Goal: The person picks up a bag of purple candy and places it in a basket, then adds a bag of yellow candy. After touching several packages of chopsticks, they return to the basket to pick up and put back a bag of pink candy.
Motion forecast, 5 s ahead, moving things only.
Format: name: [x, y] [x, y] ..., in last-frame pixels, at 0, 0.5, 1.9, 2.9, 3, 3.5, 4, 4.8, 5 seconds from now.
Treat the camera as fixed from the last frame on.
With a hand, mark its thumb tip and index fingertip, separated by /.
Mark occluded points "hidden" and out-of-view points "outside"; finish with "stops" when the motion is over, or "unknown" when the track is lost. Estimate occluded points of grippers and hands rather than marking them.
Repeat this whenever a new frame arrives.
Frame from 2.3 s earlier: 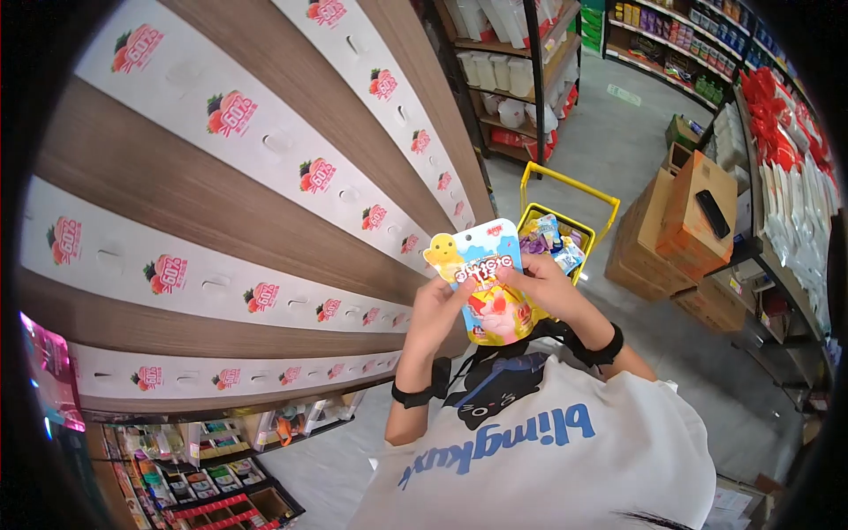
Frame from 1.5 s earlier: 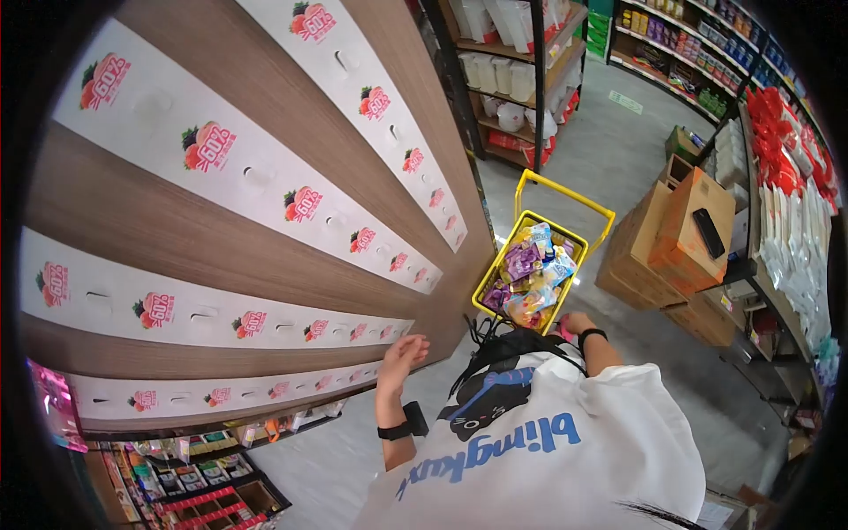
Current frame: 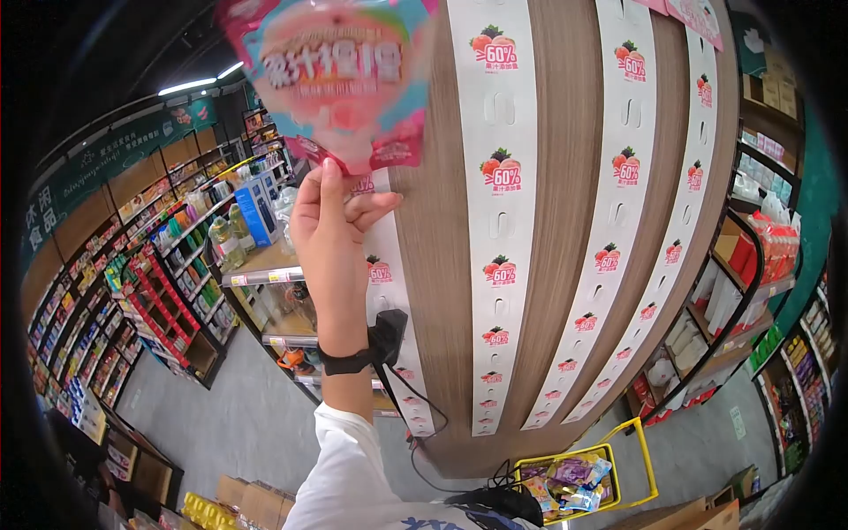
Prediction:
pink candy bag: [334, 73] [544, 414] [628, 467] [626, 458] [621, 463] [610, 498] [601, 472] stops
left hand: [324, 167]/[345, 169] [518, 374]/[516, 374] [624, 475]/[623, 475] [613, 483]/[607, 486] [609, 484]/[604, 487] [556, 487]/[554, 487] [584, 479]/[581, 481] [622, 489]/[616, 490] [621, 493]/[614, 494]
right hand: [555, 524]/[558, 523] [565, 485]/[571, 473] [637, 485]/[638, 468] [647, 474]/[641, 477] [645, 473]/[639, 477] [627, 491]/[623, 494] outside outside outside

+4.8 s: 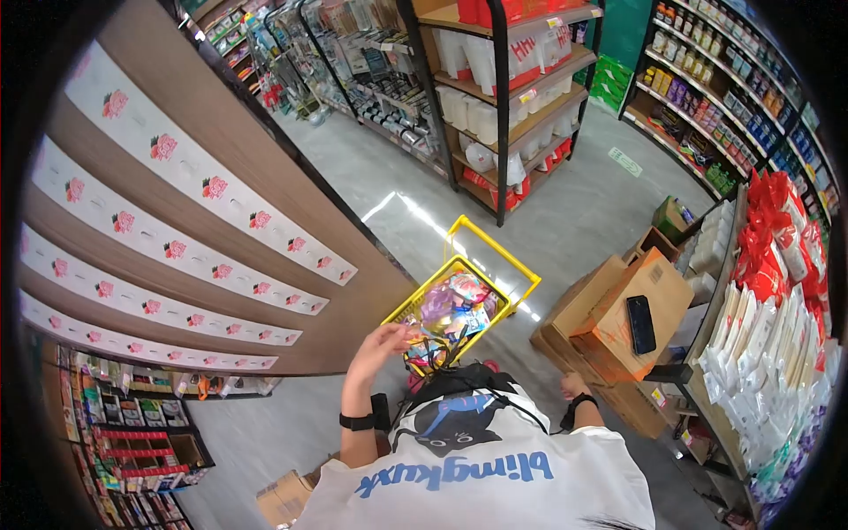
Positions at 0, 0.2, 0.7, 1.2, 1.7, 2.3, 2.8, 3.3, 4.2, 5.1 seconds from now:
left hand: [401, 330]/[407, 330] [406, 334]/[411, 334] [459, 313]/[461, 315] [479, 314]/[482, 314] [445, 317]/[448, 320] [610, 361]/[633, 332] [628, 362]/[650, 335] [624, 368]/[632, 352] [736, 406]/[763, 399] [729, 440]/[741, 417]
right hand: [564, 380]/[562, 383] [578, 382]/[576, 382] [526, 414]/[524, 413] [547, 417]/[547, 418] [504, 456]/[505, 456] [567, 468]/[566, 467] [515, 504]/[511, 503] [583, 485]/[579, 485] [634, 515]/[634, 516] outside

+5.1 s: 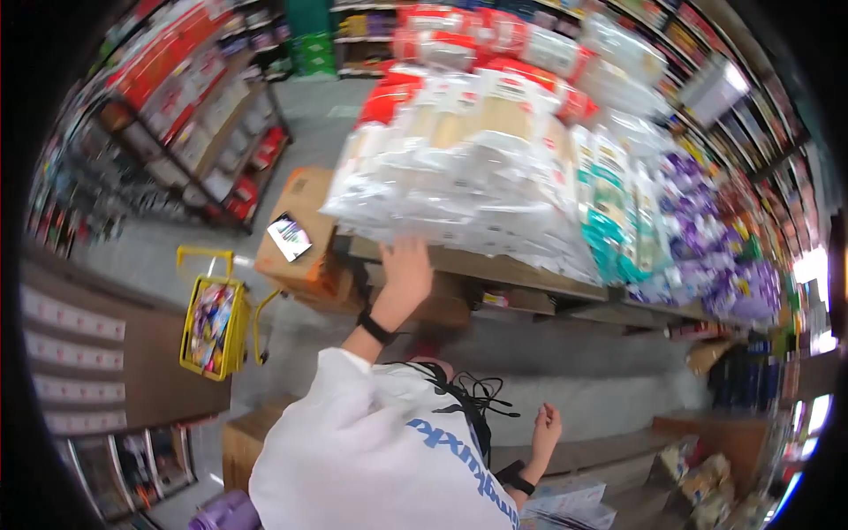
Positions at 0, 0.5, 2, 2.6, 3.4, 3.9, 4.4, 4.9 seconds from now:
left hand: [430, 270]/[419, 236] [630, 290]/[646, 269] [651, 269]/[662, 245] [634, 257]/[639, 227] [625, 260]/[637, 228] [624, 259]/[635, 229] [624, 261]/[636, 229] [627, 258]/[644, 221]
right hand: [544, 410]/[547, 405] [583, 436]/[583, 434] [659, 368]/[658, 365] [647, 271]/[659, 255] [654, 254]/[662, 241] [652, 256]/[658, 242] [636, 241]/[655, 222] [644, 219]/[657, 206]

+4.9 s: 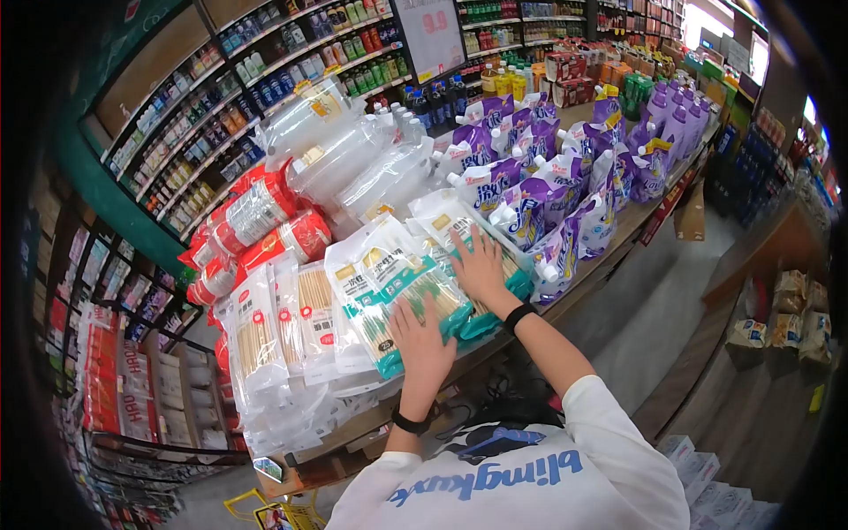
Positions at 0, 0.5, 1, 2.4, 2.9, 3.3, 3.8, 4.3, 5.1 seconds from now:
left hand: [450, 338]/[427, 294] [453, 325]/[432, 280] [455, 326]/[435, 282] [476, 333]/[463, 311] [647, 259]/[647, 251] [690, 246]/[691, 244] [713, 203]/[713, 202] [702, 212]/[700, 211] [684, 368]/[678, 375]
right hand: [456, 259]/[456, 232] [457, 259]/[457, 231] [457, 260]/[458, 232] [597, 325]/[588, 320] [700, 373]/[701, 373] [707, 360]/[707, 361] [721, 322]/[722, 327] [726, 312]/[725, 314] [724, 316]/[721, 319]

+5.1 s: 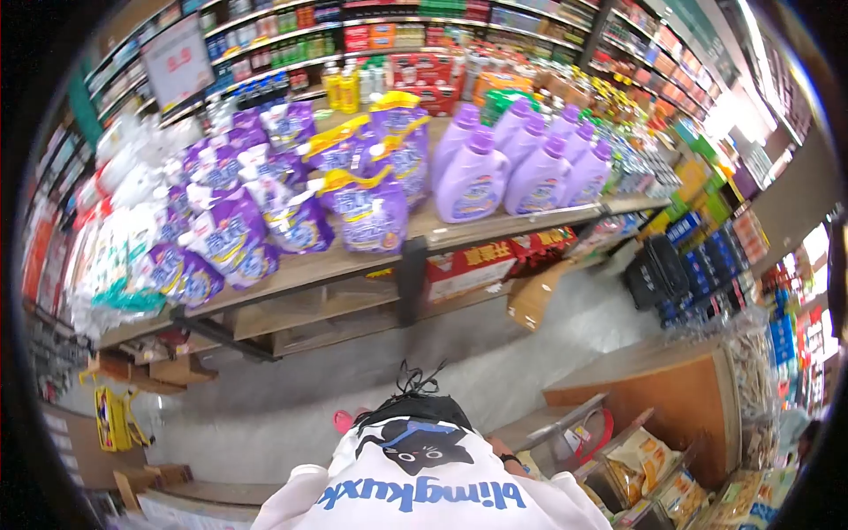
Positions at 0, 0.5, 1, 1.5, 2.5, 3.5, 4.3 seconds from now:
left hand: [337, 458]/[334, 460] [275, 455]/[278, 456] [267, 497]/[275, 501] [284, 501]/[292, 502] [187, 508]/[191, 511] [120, 468]/[125, 473] [106, 438]/[109, 438]
right hand: [479, 441]/[481, 442] [372, 403]/[379, 402] [308, 409]/[317, 402] [237, 382]/[243, 378] [162, 394]/[167, 390] [100, 396]/[103, 395] [101, 416]/[104, 415]

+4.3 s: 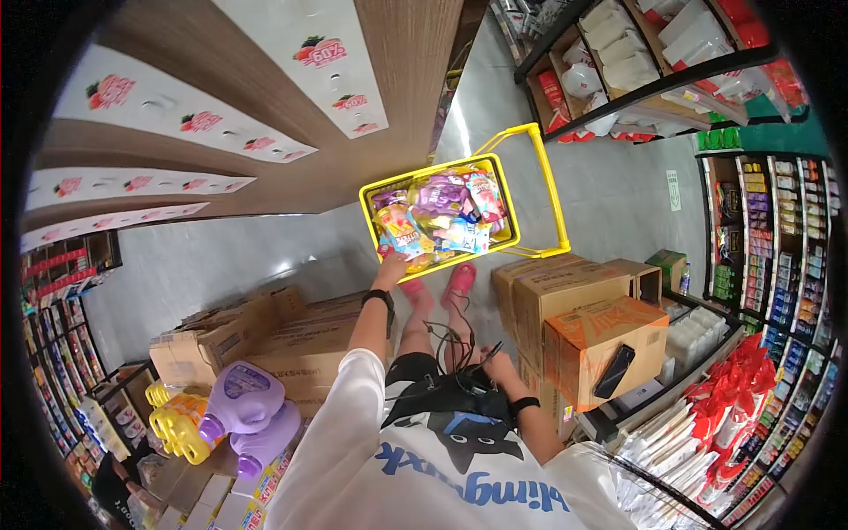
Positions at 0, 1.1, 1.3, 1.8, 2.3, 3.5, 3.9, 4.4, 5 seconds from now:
yellow and blue candy bag: [401, 232] [508, 319] [577, 395] [591, 389] [431, 312] [360, 271] [317, 336] [285, 331] [306, 347]
left hand: [404, 259]/[405, 261] [511, 356]/[524, 362] [592, 442]/[588, 443] [594, 431]/[597, 439] [311, 285]/[394, 222] [320, 260]/[331, 251] [272, 351]/[283, 343] [216, 313]/[230, 299] [210, 221]/[211, 213]
right hand: [484, 357]/[484, 352] [537, 271]/[526, 253] [586, 285]/[554, 263] [633, 381]/[593, 326] [491, 357]/[497, 308] [378, 320]/[389, 296] [333, 374]/[340, 359] [270, 375]/[272, 341] [285, 393]/[290, 364]

